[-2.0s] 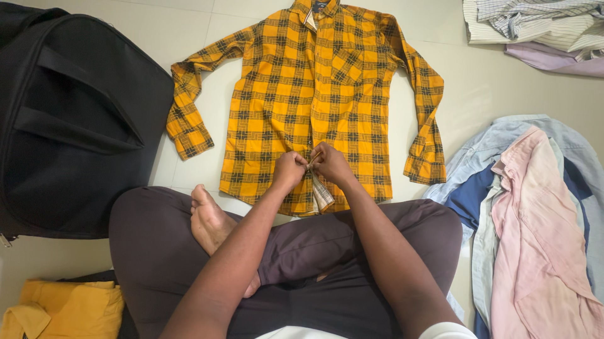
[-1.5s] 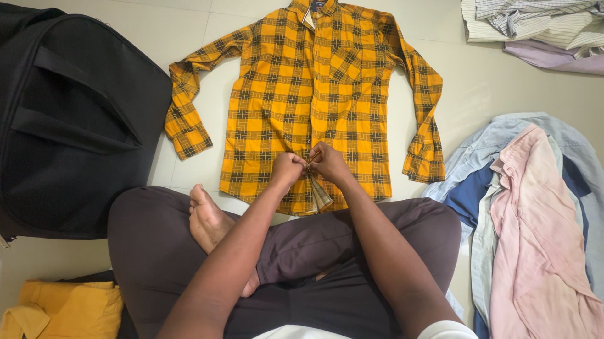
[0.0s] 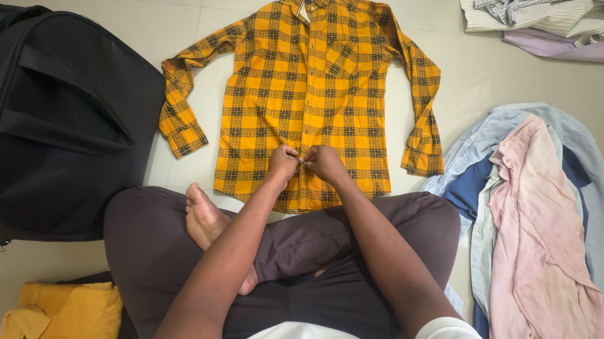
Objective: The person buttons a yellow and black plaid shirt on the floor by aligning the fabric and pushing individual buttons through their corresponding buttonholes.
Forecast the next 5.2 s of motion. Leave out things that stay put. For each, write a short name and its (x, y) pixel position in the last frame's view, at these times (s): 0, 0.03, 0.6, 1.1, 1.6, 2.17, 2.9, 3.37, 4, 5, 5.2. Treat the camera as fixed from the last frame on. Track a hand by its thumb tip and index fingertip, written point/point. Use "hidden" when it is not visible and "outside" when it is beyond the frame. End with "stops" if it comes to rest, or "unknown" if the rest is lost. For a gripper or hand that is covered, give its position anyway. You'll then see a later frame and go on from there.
yellow and black plaid shirt: (306, 101) (306, 101) (307, 104) (307, 105) (308, 107) (309, 106) (306, 108) (309, 109) (305, 105) (306, 115) (307, 112)
left hand: (301, 159)/(297, 154) (301, 160)/(297, 154) (301, 164)/(297, 157) (306, 178)/(296, 164) (310, 172)/(284, 138) (312, 164)/(284, 133) (295, 153)/(295, 148) (300, 154)/(298, 147) (302, 140)/(297, 141) (304, 164)/(289, 136) (301, 150)/(297, 143)
right hand: (307, 165)/(308, 160) (307, 165)/(308, 161) (309, 167)/(310, 164) (311, 191)/(320, 169) (327, 166)/(343, 135) (329, 160)/(344, 123) (303, 151)/(313, 146) (315, 152)/(318, 144) (312, 149)/(315, 141) (326, 148)/(338, 131) (318, 142)/(324, 136)

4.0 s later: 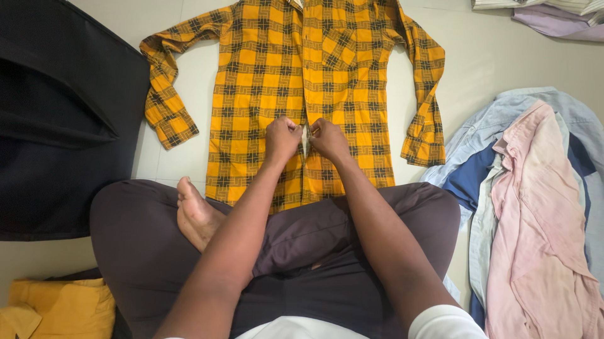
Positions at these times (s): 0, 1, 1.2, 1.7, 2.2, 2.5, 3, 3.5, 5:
left hand: (300, 130)/(296, 131) (303, 156)/(287, 126) (299, 141)/(295, 133) (299, 126)/(298, 122) (298, 123)/(296, 122) (298, 118)/(294, 118) (300, 119)/(296, 118) (300, 133)/(294, 134) (299, 139)/(301, 135)
right hand: (311, 139)/(314, 131) (325, 139)/(338, 120) (317, 132)/(323, 126) (312, 133)/(316, 121) (313, 132)/(316, 122) (312, 131)/(308, 124) (302, 133)/(305, 140) (304, 131)/(303, 136) (309, 139)/(313, 128)

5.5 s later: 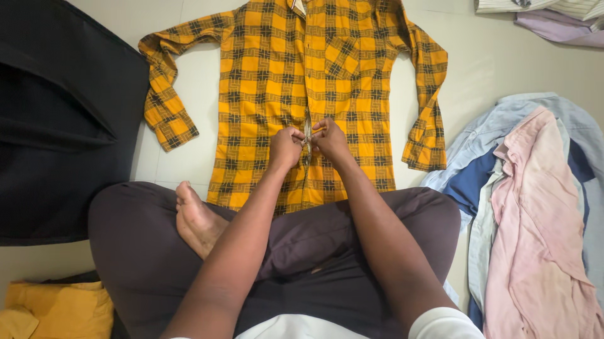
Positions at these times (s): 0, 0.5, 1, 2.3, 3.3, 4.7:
left hand: (300, 141)/(302, 137) (302, 141)/(303, 137) (303, 141)/(302, 138) (304, 138)/(303, 138) (303, 137)/(301, 139) (309, 162)/(288, 128)
right hand: (313, 139)/(316, 129) (312, 139)/(315, 130) (312, 139)/(315, 131) (309, 140)/(313, 132) (308, 142)/(312, 136) (327, 147)/(361, 110)

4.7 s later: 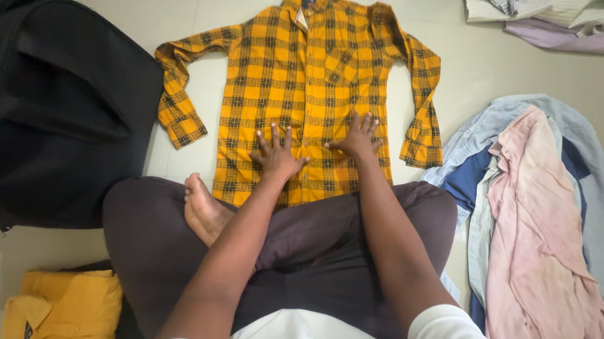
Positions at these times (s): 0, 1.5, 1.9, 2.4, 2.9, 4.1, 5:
left hand: (308, 161)/(288, 128) (295, 121)/(294, 119) (301, 130)/(300, 124) (298, 126)/(308, 118) (302, 114)/(303, 107) (306, 73)/(303, 60) (318, 56)/(303, 48)
right hand: (326, 147)/(358, 112) (311, 133)/(314, 121) (306, 131)/(306, 125) (312, 134)/(315, 127) (314, 131)/(315, 125) stops

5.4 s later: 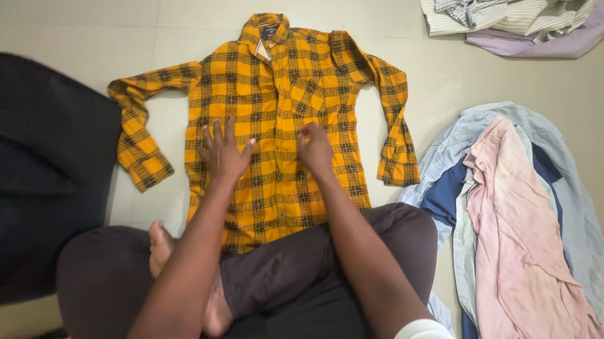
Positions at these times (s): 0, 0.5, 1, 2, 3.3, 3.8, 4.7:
yellow and black plaid shirt: (276, 135) (281, 140) (284, 143) stops
left hand: (255, 141)/(229, 119) (263, 173)/(231, 146) (272, 177)/(243, 146) (278, 156)/(277, 156) (285, 159)/(283, 159) (285, 160)/(278, 152) (282, 158)/(285, 155)
right hand: (302, 137)/(304, 129) (316, 156)/(341, 129) (312, 163)/(328, 142) (295, 165)/(297, 157) (291, 158)/(290, 162) (291, 158)/(289, 159) (291, 157)/(292, 148)

